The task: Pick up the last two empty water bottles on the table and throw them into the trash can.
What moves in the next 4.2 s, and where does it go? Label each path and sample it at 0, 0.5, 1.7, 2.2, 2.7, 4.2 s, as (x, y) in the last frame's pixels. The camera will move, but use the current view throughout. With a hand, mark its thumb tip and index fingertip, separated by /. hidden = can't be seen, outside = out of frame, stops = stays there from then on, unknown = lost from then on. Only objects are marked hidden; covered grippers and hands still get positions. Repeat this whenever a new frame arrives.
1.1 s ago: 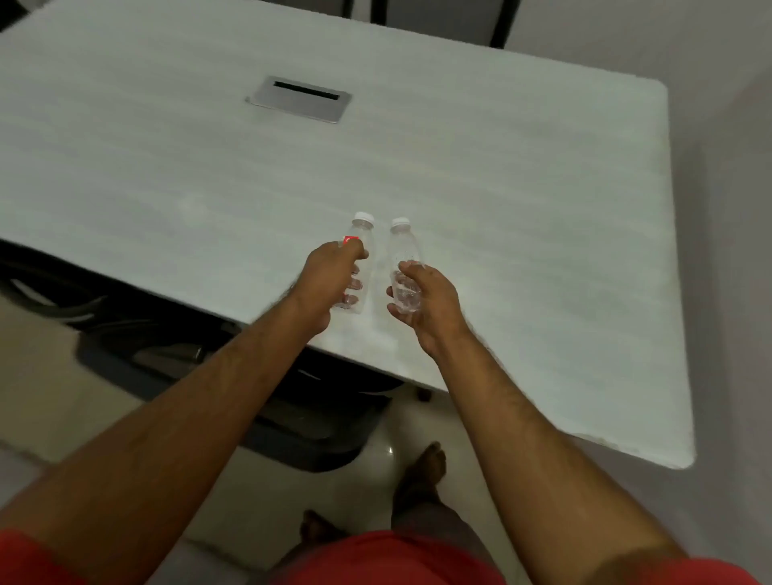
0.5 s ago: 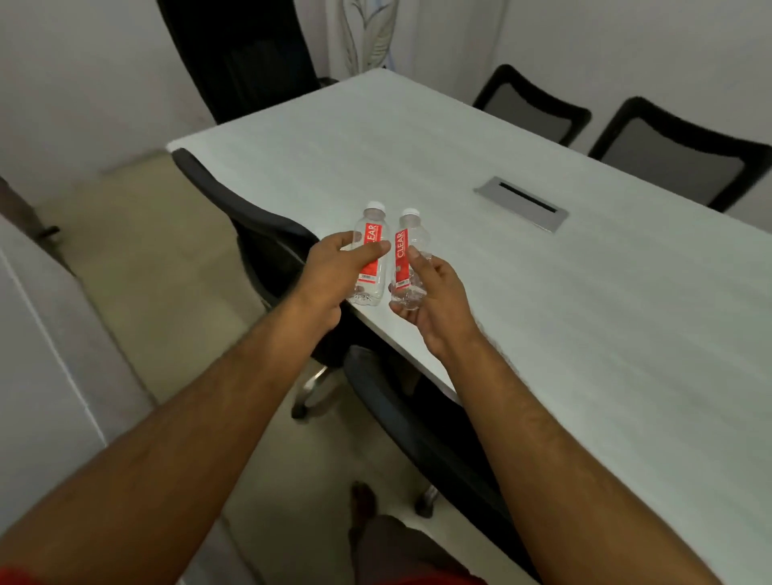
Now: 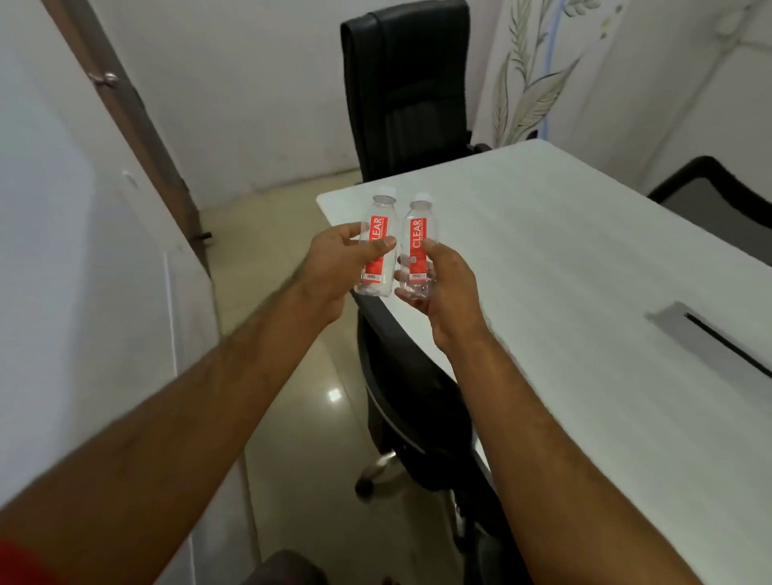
clear plastic water bottle with red label: (379, 244) (276, 144) (272, 49) (327, 43) (388, 34) (463, 122)
clear plastic water bottle with red label: (419, 246) (296, 142) (283, 53) (334, 48) (393, 40) (466, 125)
left hand: (385, 234)/(377, 227) (282, 137)/(283, 143) (272, 50)/(274, 47) (327, 39)/(329, 43) (388, 29)/(391, 33) (464, 119)/(461, 125)
right hand: (418, 238)/(409, 238) (299, 136)/(298, 143) (285, 51)/(283, 52) (335, 42)/(339, 49) (394, 35)/(396, 42) (465, 124)/(464, 128)

